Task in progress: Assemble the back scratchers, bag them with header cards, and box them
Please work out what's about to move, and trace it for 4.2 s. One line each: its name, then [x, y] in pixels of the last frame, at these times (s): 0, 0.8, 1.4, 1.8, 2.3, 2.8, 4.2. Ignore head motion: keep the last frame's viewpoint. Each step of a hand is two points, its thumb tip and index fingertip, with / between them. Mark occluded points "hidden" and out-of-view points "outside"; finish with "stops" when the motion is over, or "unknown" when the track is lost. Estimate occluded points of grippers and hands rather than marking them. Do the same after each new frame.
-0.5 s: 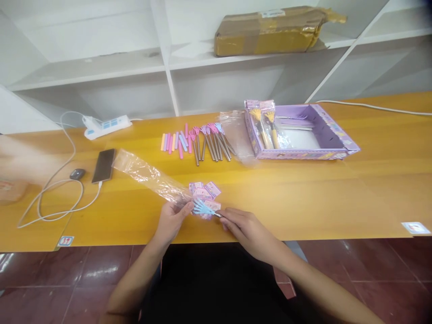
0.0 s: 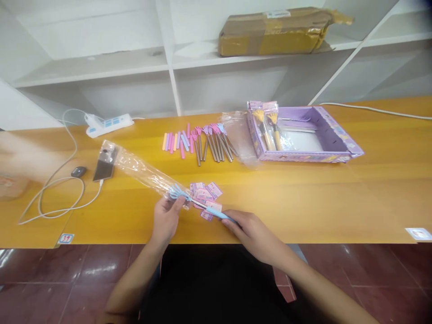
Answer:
blue back scratcher: [199, 204] [186, 194] [189, 185] [188, 183] [190, 183] [194, 184] [191, 186]
clear plastic bag: [143, 171] [183, 190] [186, 181] [187, 181] [188, 181] [193, 182] [190, 186]
left hand: [185, 197]/[185, 199] [215, 224]/[219, 221] [206, 214]/[212, 207] [203, 210]/[207, 215] [204, 210]/[207, 215] [207, 213]/[211, 216] [202, 209]/[205, 215]
right hand: [222, 219]/[214, 223] [212, 229]/[219, 222] [213, 232]/[210, 218] [216, 225]/[218, 220] [217, 225]/[218, 225] [218, 230]/[222, 232] [220, 238]/[214, 242]

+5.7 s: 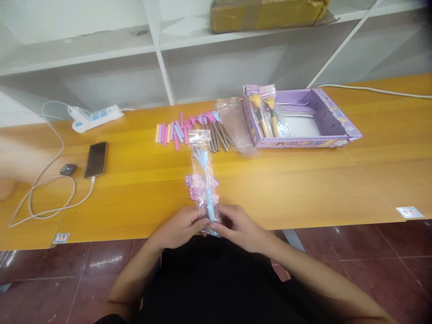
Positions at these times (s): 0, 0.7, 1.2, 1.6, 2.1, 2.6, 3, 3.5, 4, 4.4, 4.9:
blue back scratcher: [207, 189] [209, 194] [202, 226] [203, 226] [206, 226] [207, 225] [206, 226] [203, 224] [202, 227] stops
clear plastic bag: [205, 183] [208, 189] [201, 225] [203, 226] [206, 224] [207, 223] [206, 224] [203, 220] stops
pink header card: [213, 198] [213, 198] [213, 198] [213, 198] [211, 199] [222, 194] [202, 197] [199, 161] [203, 158] [190, 165] [189, 171]
left hand: [211, 221]/[209, 230] [211, 226]/[206, 240] [189, 203]/[189, 189] [186, 194]/[181, 191] [192, 200]/[186, 194] [198, 201]/[188, 187] [199, 204]/[186, 181] [198, 207]/[185, 179] [196, 209]/[184, 173] [196, 210]/[181, 173] [196, 211]/[178, 173]
right hand: [209, 226]/[215, 228] [215, 229]/[217, 241] [215, 260]/[230, 267] [217, 236]/[229, 244] [213, 205]/[217, 202] [229, 194]/[226, 199] [220, 199]/[206, 200] [204, 167]/[204, 164] [210, 162]/[205, 163] [205, 167]/[197, 158] [203, 168]/[188, 164]

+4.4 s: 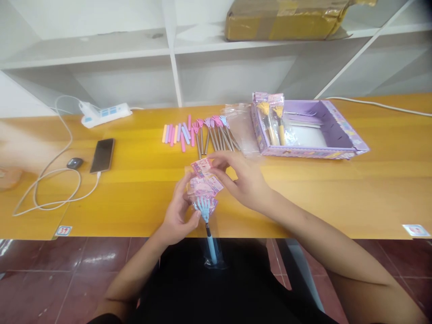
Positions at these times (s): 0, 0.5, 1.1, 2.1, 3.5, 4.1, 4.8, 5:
pink header card: [202, 167] [201, 172] [200, 179] [198, 187] stops
left hand: [201, 212]/[188, 174] [201, 213]/[186, 173] [201, 214]/[187, 174] [201, 215]/[186, 175] [206, 210]/[202, 180] [204, 205]/[198, 178] stops
right hand: [214, 169]/[207, 160] [212, 171]/[197, 165] [212, 177]/[192, 175] [206, 183]/[200, 186] [203, 170]/[199, 171] [209, 175]/[205, 174] [212, 192]/[202, 187] [210, 196]/[197, 187]

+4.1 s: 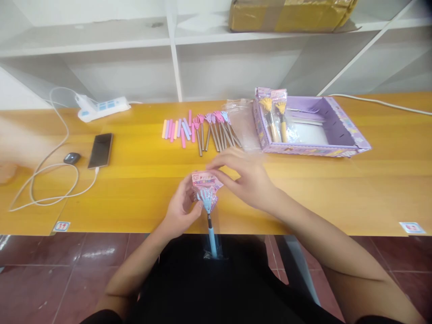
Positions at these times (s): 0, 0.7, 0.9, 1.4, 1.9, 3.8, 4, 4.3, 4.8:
blue back scratcher: [210, 221] [211, 226] [212, 226] [210, 226] [211, 224] hidden hidden [287, 120] [287, 120]
clear plastic bag: [209, 217] [210, 220] [211, 220] [210, 221] [211, 222] hidden hidden [286, 117] [286, 117]
pink header card: [203, 178] [202, 180] [203, 180] [204, 182] [208, 187] hidden hidden [280, 90] [280, 90]
left hand: [204, 202]/[199, 174] [205, 205]/[197, 174] [205, 206]/[199, 175] [203, 206]/[198, 177] [203, 206]/[202, 181] [205, 207]/[209, 189] [206, 207]/[211, 190] [207, 206]/[213, 194] [210, 217]/[217, 219]
right hand: [211, 171]/[206, 170] [213, 189]/[203, 183] [210, 193]/[198, 184] [221, 193]/[201, 187] [231, 192]/[221, 188] unknown

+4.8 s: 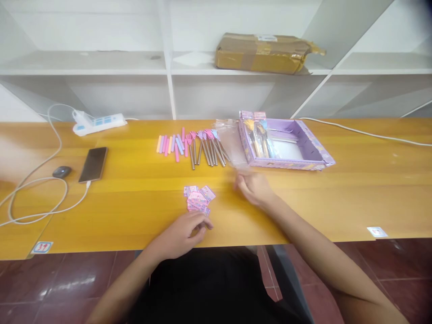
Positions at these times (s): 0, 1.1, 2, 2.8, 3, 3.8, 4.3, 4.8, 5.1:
yellow handle grip: [159, 144] [159, 144] [159, 141] [152, 142] [160, 151] [209, 207] [208, 210] stops
telescopic metal rod with yellow claw: hidden hidden hidden [214, 127] [232, 119] [255, 198] [249, 199] [247, 202] [250, 204]
left hand: [204, 229]/[211, 231] [155, 143]/[152, 139] [157, 149]/[157, 143] [152, 149]/[152, 149] unknown
right hand: [238, 176]/[238, 190] [215, 145]/[215, 146] [201, 159]/[199, 161] [225, 124]/[226, 131] [242, 129]/[246, 136] [243, 195]/[235, 200] [250, 194]/[235, 203] [244, 198]/[229, 204] [244, 201]/[228, 207]

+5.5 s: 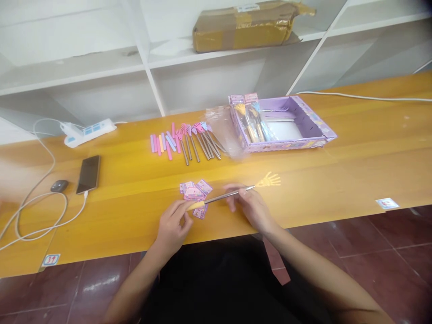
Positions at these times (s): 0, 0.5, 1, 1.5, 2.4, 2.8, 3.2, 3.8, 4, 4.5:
yellow handle grip: [195, 206] [191, 207] [188, 209] [188, 211] [190, 214] [192, 216] [192, 216] [183, 224] [184, 220] [186, 211]
telescopic metal rod with yellow claw: [239, 191] [232, 194] [230, 196] [228, 198] [218, 208] [217, 210] [216, 210] [210, 220] [207, 216] [203, 209]
left hand: [183, 211]/[196, 202] [181, 211]/[191, 204] [182, 213]/[189, 207] [182, 214]/[189, 208] [185, 218]/[193, 212] [185, 219]/[193, 213] [185, 219]/[193, 214] [180, 227]/[182, 225] [180, 224]/[182, 225] [181, 206]/[180, 216]
right hand: [241, 187]/[224, 191] [263, 173]/[259, 172] [258, 175]/[256, 184] [257, 178]/[254, 187] [237, 192]/[231, 203] [234, 194]/[229, 205] [234, 196]/[228, 206] [224, 216]/[217, 211] [223, 211]/[213, 210] [217, 207]/[209, 207]

